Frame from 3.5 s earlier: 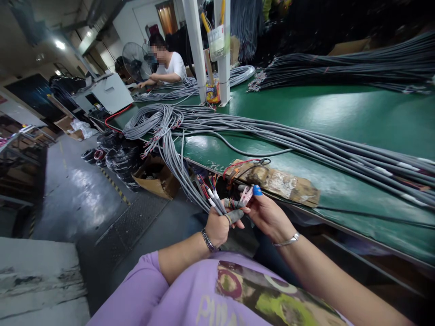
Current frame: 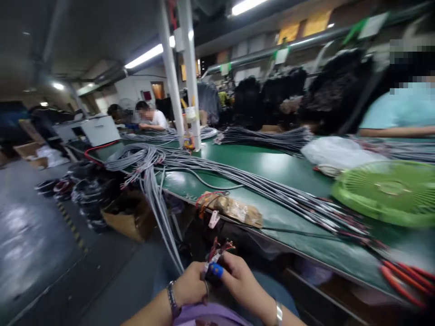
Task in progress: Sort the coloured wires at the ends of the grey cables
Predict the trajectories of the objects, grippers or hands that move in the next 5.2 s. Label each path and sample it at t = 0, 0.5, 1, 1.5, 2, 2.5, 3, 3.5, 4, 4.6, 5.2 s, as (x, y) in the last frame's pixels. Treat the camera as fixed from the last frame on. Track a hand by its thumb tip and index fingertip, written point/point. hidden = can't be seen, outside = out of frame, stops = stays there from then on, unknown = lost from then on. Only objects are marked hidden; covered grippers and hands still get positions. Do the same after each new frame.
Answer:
bunch of grey cables with coloured wire ends: (212, 261) (170, 239) (184, 239) (192, 245) (184, 242) (186, 243) (181, 238) (180, 238) (183, 240) (184, 231) (191, 226)
left hand: (226, 285)/(223, 290) (188, 236)/(197, 235) (203, 242)/(206, 249) (211, 256)/(205, 262) (203, 242)/(203, 252) (206, 249)/(206, 259) (200, 238)/(199, 247) (200, 240)/(198, 250) (203, 241)/(201, 254) (204, 237)/(202, 246) (210, 231)/(207, 239)
right hand: (208, 264)/(211, 271) (205, 258)/(212, 262) (210, 247)/(215, 256) (203, 247)/(205, 252) (206, 247)/(212, 257) (203, 242)/(205, 249) (205, 242)/(212, 251) (211, 236)/(209, 242) (203, 241)/(207, 249) (222, 217)/(215, 228) (218, 211)/(209, 218)

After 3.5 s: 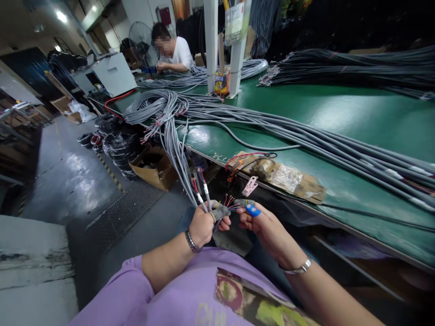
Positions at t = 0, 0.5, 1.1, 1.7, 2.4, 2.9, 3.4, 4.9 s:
bunch of grey cables with coloured wire ends: (205, 201) (208, 204) (210, 195) (219, 191) (220, 192) (219, 196) stops
left hand: (229, 207)/(225, 215) (233, 209)/(229, 219) (237, 206)/(231, 214) (246, 200)/(237, 207) (245, 203)/(238, 210) (247, 207)/(239, 215) (245, 202)/(238, 208) (244, 199)/(238, 207)
right hand: (245, 205)/(240, 209) (233, 210)/(237, 217) (263, 185)/(249, 195) (259, 178)/(242, 183) (261, 177)/(243, 184) (256, 181)/(247, 186) (260, 178)/(245, 183) (259, 178)/(247, 184)

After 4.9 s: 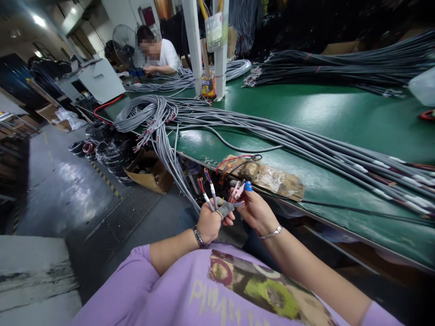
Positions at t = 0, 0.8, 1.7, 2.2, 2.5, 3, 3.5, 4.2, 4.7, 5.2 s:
right hand: (246, 181)/(237, 186) (229, 202)/(230, 204) (229, 201)/(229, 205) (237, 200)/(236, 208) (248, 182)/(236, 190) (233, 202)/(234, 205) (233, 206)/(234, 208) (241, 195)/(237, 204) unknown

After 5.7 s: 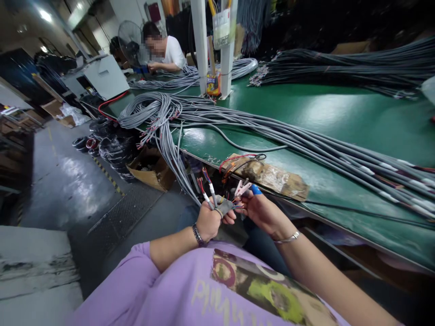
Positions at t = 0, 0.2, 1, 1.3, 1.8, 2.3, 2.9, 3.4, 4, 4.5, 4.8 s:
bunch of grey cables with coloured wire ends: (210, 198) (212, 195) (216, 200) (222, 205) (215, 197) (220, 193) (216, 198) (217, 192) (215, 196) stops
left hand: (233, 200)/(230, 209) (235, 197)/(231, 207) (236, 203)/(232, 213) (243, 212)/(236, 219) (239, 204)/(232, 211) (244, 198)/(236, 210) (239, 205)/(231, 214) (241, 199)/(233, 208) (239, 202)/(231, 211) (236, 195)/(232, 205) (237, 194)/(232, 204)
right hand: (248, 185)/(239, 195) (248, 181)/(237, 191) (246, 193)/(239, 201) (234, 205)/(237, 208) (251, 186)/(242, 195) (251, 178)/(238, 190) (251, 179)/(238, 187) (250, 179)/(236, 187) (255, 178)/(239, 186) (250, 185)/(242, 192) (251, 179)/(229, 189)

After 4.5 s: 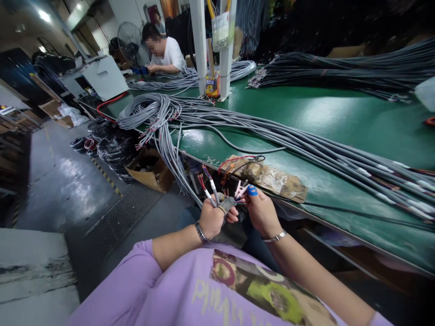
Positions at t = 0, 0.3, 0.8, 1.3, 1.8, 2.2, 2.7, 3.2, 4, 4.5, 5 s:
bunch of grey cables with coloured wire ends: (213, 196) (213, 196) (213, 200) (220, 204) (217, 204) (207, 199) (212, 196) (215, 197) (218, 205) (215, 201) (214, 201)
left hand: (235, 197)/(231, 207) (236, 195)/(231, 206) (234, 202)/(230, 212) (241, 213)/(234, 219) (238, 210)/(233, 218) (229, 201)/(225, 208) (238, 199)/(233, 208) (238, 200)/(234, 209) (241, 211)/(236, 223) (237, 208)/(232, 217) (236, 206)/(231, 216)
right hand: (249, 186)/(241, 194) (250, 181)/(228, 191) (246, 192)/(238, 206) (237, 203)/(237, 207) (234, 205)/(237, 210) (234, 208)/(238, 213) (246, 185)/(240, 196) (248, 182)/(228, 190) (237, 206)/(239, 208) (241, 202)/(239, 205) (234, 205)/(237, 209)

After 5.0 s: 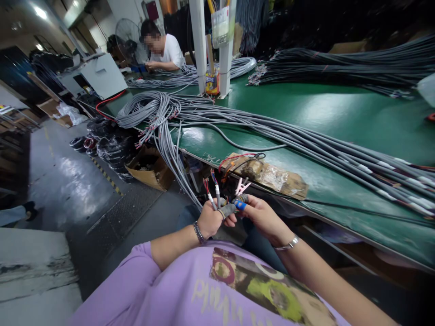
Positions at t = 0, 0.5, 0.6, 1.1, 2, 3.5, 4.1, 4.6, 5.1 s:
left hand: (237, 204)/(232, 213) (233, 202)/(228, 210) (236, 205)/(230, 213) (238, 207)/(232, 214) (236, 196)/(230, 203) (237, 194)/(232, 204) (236, 202)/(231, 213) (235, 201)/(229, 210) (237, 195)/(232, 206)
right hand: (235, 203)/(237, 206) (235, 204)/(235, 206) (234, 203)/(235, 206) (234, 204)/(239, 209) (250, 181)/(236, 192) unknown

